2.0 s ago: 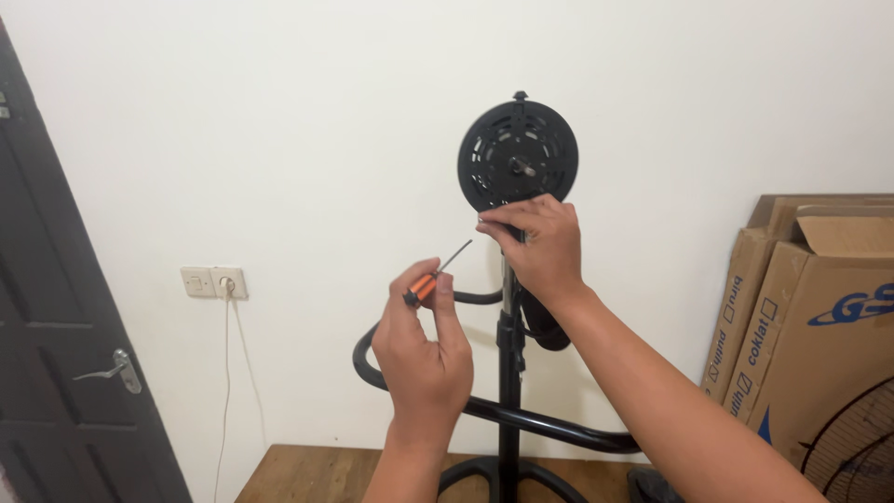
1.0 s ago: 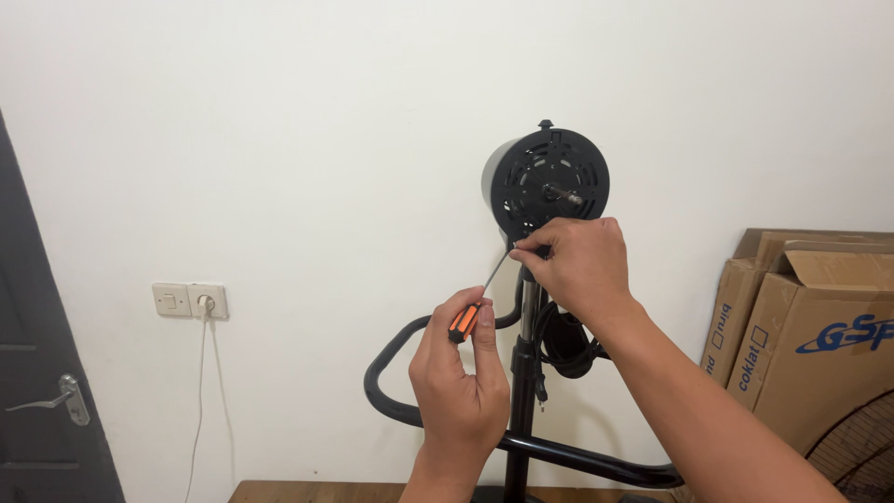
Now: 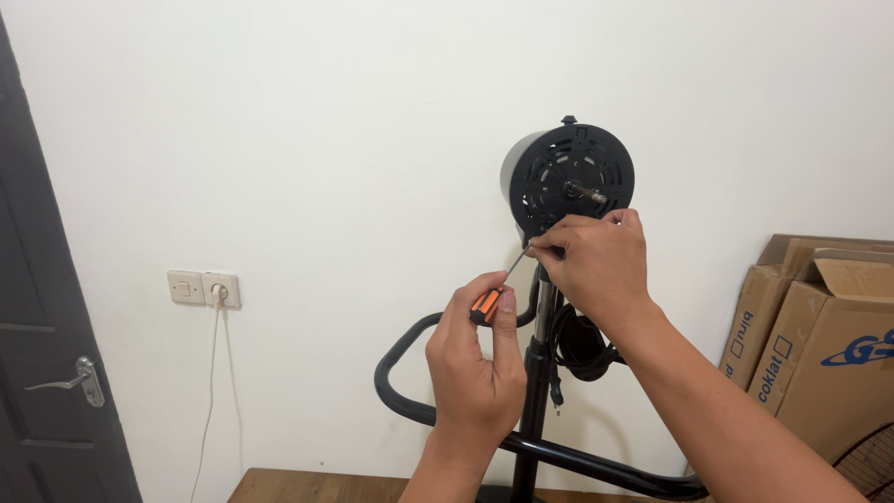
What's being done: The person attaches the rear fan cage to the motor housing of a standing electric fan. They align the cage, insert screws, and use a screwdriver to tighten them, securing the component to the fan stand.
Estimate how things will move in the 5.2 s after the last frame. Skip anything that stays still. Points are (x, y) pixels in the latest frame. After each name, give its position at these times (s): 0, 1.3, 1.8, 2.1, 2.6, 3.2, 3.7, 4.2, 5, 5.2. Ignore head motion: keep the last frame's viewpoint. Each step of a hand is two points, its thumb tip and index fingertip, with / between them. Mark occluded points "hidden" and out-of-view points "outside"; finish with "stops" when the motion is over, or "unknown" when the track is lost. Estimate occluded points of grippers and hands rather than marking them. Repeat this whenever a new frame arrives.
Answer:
orange and black screwdriver: (496, 291) (524, 289) (526, 289) (521, 284) (537, 276) (543, 281) (558, 278) (548, 269) (537, 261) (535, 256)
left hand: (507, 298)/(504, 280) (536, 295)/(530, 275) (539, 297)/(532, 273) (545, 292)/(537, 275) (555, 276)/(538, 236) (549, 297)/(556, 266) (578, 295)/(545, 275) (569, 293)/(554, 269) (544, 294)/(543, 267) (545, 282)/(541, 262)

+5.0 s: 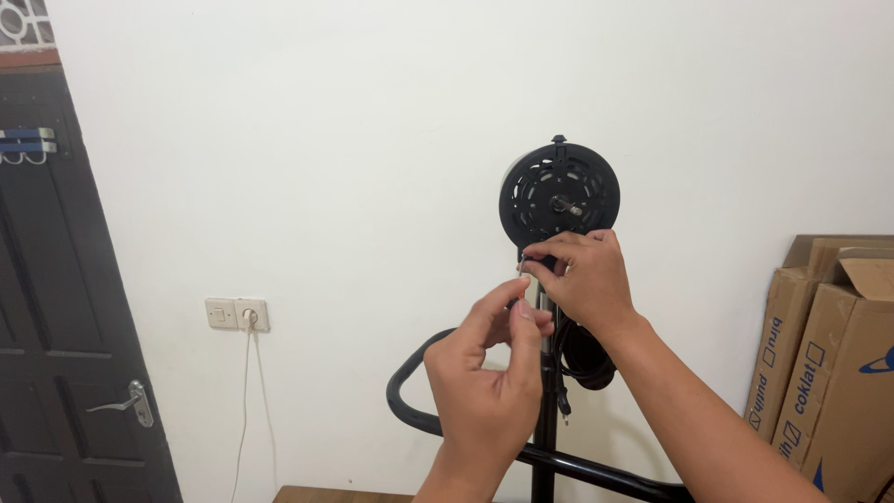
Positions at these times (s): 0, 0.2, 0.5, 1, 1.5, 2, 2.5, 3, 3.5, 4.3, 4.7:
orange and black screwdriver: (521, 272) (521, 268) (528, 285) (535, 285) (523, 281) (520, 270) (551, 285) hidden hidden hidden hidden
left hand: (527, 303)/(528, 278) (529, 292)/(527, 274) (546, 298)/(530, 293) (545, 306)/(527, 272) (528, 296)/(537, 276) (537, 272)/(532, 259) (567, 302)/(553, 279) (529, 261)/(539, 269) (519, 236)/(532, 277) (555, 275)/(561, 277) (547, 248)/(521, 284)
right hand: (524, 268)/(530, 262) (525, 269)/(530, 261) (524, 269)/(532, 261) (525, 268)/(530, 260) (527, 267)/(532, 261) (526, 271)/(531, 261) (529, 269)/(534, 265) (535, 261)/(541, 255) (532, 254)/(540, 249) (563, 240)/(570, 255) (545, 257)/(547, 256)

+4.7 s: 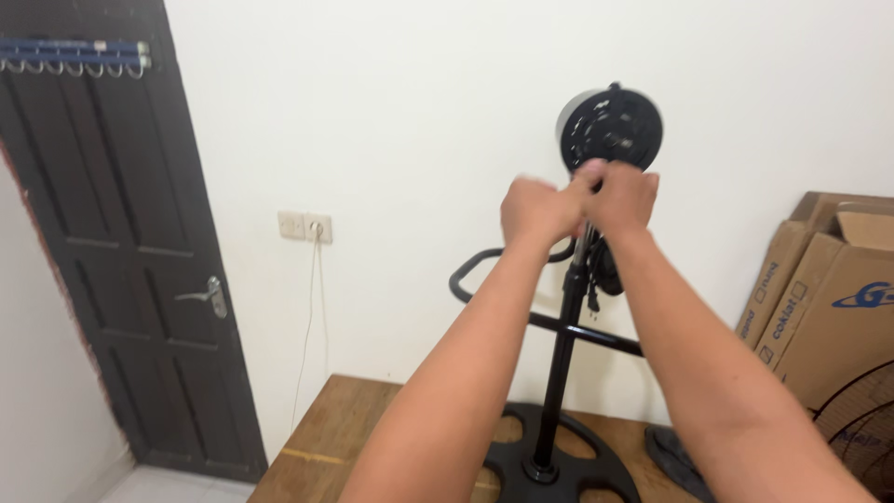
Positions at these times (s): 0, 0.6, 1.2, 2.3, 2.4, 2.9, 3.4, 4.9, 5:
left hand: (589, 165)/(562, 198) (568, 201)/(556, 222) (557, 209)/(560, 235) (555, 212)/(563, 246) (555, 213)/(563, 247) (556, 211)/(562, 245) (554, 212)/(562, 247) (570, 219)/(567, 227) (566, 227)/(566, 228)
right hand: (580, 185)/(583, 184) (571, 194)/(657, 133) (579, 193)/(660, 146) (578, 191)/(647, 150) stops

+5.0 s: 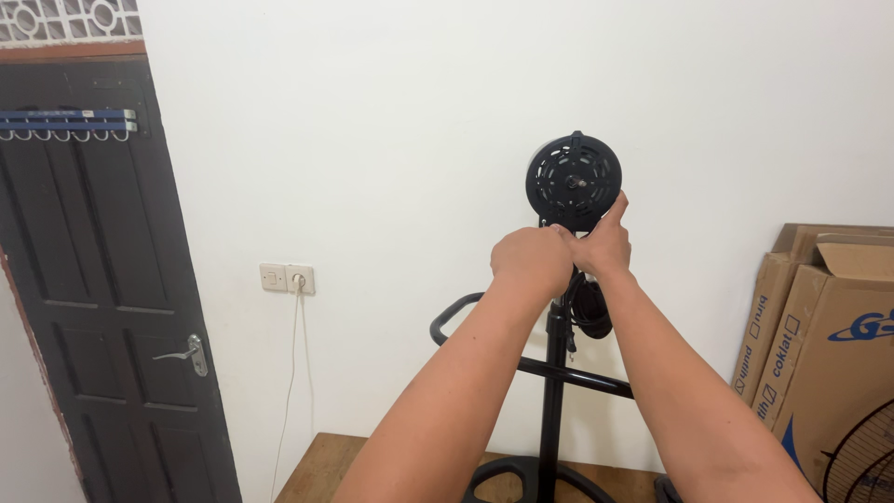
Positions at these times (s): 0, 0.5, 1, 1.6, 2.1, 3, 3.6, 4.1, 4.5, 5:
left hand: (544, 266)/(544, 267) (538, 256)/(535, 266) (543, 257)/(549, 250) (531, 261)/(516, 258) (532, 248)/(529, 268) (533, 246)/(545, 254) (549, 284)/(552, 288) (536, 254)/(538, 257) (551, 282)/(556, 261) (556, 224)/(541, 231)
right hand: (554, 233)/(620, 191) (554, 233)/(621, 192) (553, 235)/(618, 192) (560, 236)/(584, 214) (567, 222)/(567, 213) (566, 220)/(568, 217) (565, 224)/(570, 217) (562, 223)/(572, 219) (570, 222)/(571, 221) (570, 226)/(573, 221)

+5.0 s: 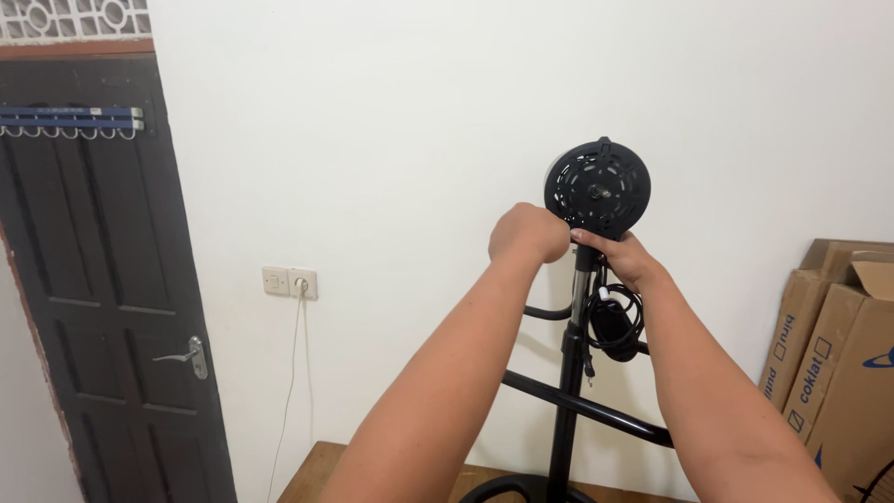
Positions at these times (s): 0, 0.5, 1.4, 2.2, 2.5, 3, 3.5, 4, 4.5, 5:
orange and black screwdriver: hidden hidden hidden hidden hidden (534, 261) (481, 304) (421, 399) (409, 499) outside
left hand: (562, 236)/(546, 242) (563, 261)/(566, 265) (545, 256)/(550, 255) (539, 262)/(538, 265) (532, 273)/(534, 281) (516, 289)/(520, 286) (484, 323)/(481, 314) (424, 409)/(419, 406) outside outside
right hand: (577, 237)/(581, 231) (581, 240)/(583, 233) (576, 235)/(595, 238) (573, 239)/(586, 246) (573, 239)/(585, 245) (573, 239)/(594, 246) (495, 294)/(500, 285) (434, 401)/(435, 396) (449, 487)/(451, 482) outside

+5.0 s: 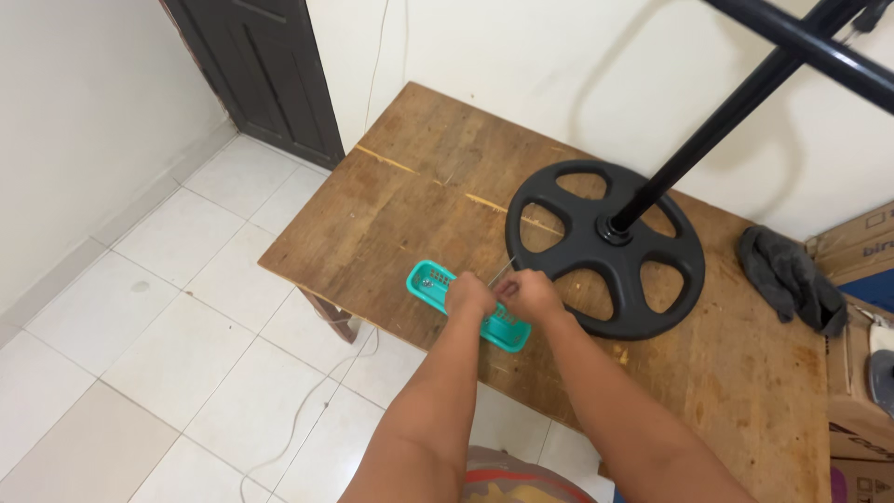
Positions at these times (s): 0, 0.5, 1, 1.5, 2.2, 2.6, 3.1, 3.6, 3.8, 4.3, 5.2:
orange and black screwdriver: (496, 279) (490, 285) (485, 288) (485, 286) (485, 285) (484, 284) (486, 285) (485, 287) (485, 289) (465, 277) (577, 196)
small silver screw: hidden hidden hidden hidden hidden hidden hidden hidden hidden (507, 306) (614, 231)
left hand: (492, 296)/(476, 290) (482, 307)/(468, 296) (481, 304)/(470, 296) (486, 304)/(472, 296) (481, 303)/(471, 297) (481, 305)/(471, 297) (478, 305)/(471, 299) (478, 305)/(472, 301) (478, 306)/(475, 301) (467, 282)/(466, 282) (585, 212)/(579, 191)
right hand: (501, 297)/(499, 290) (493, 316)/(491, 311) (498, 310)/(494, 310) (495, 308)/(489, 305) (491, 313)/(489, 302) (489, 315)/(488, 309) (500, 311)/(498, 312) (500, 311)/(501, 311) (496, 320)/(496, 317) (507, 310)/(507, 304) (625, 234)/(624, 224)

